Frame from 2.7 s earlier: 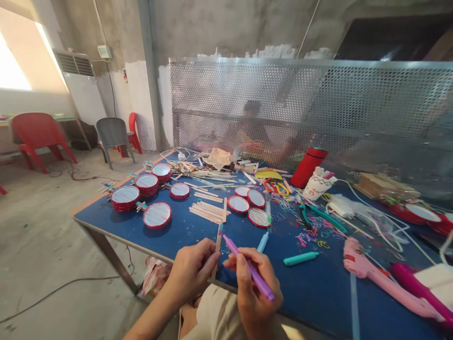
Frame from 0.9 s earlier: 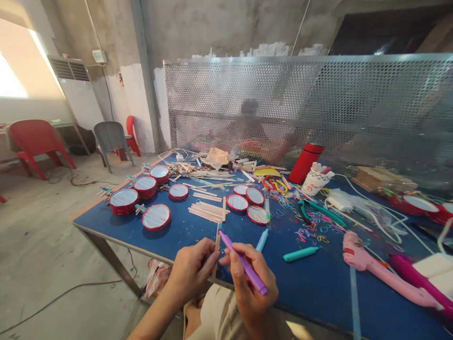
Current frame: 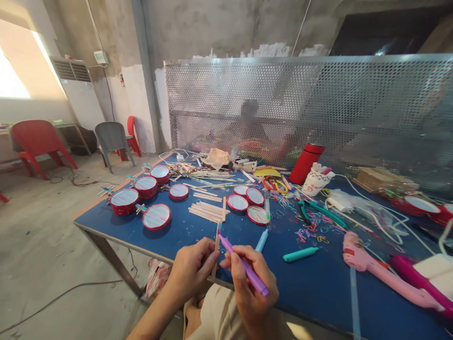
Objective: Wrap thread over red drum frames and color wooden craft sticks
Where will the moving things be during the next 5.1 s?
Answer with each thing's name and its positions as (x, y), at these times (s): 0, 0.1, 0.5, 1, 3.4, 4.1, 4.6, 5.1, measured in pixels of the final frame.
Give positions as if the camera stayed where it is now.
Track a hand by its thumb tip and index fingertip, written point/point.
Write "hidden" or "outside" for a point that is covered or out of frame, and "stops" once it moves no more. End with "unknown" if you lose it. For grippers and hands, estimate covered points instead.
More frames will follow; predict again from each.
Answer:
purple marker: (243, 264) (247, 264) (248, 265) (245, 266) hidden (273, 248) (265, 263) (257, 269)

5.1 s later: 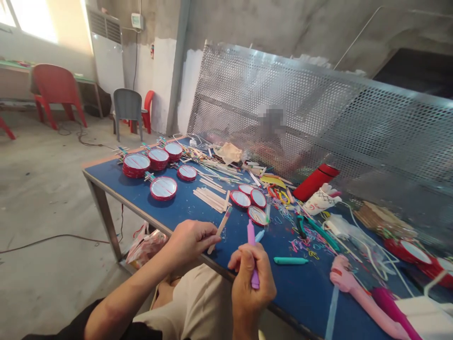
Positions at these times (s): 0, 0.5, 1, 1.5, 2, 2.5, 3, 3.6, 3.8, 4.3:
purple marker: (253, 255) (237, 259) (237, 258) (238, 257) (245, 258) (256, 247) (248, 260) (241, 254) stops
right hand: (245, 249)/(236, 253) (230, 259)/(222, 266) (229, 258)/(222, 264) (230, 256)/(222, 259) (235, 255)/(233, 249) (254, 244)/(247, 228) (243, 251)/(241, 240) (235, 248)/(235, 237) (240, 249)/(240, 238) (236, 247)/(238, 235)

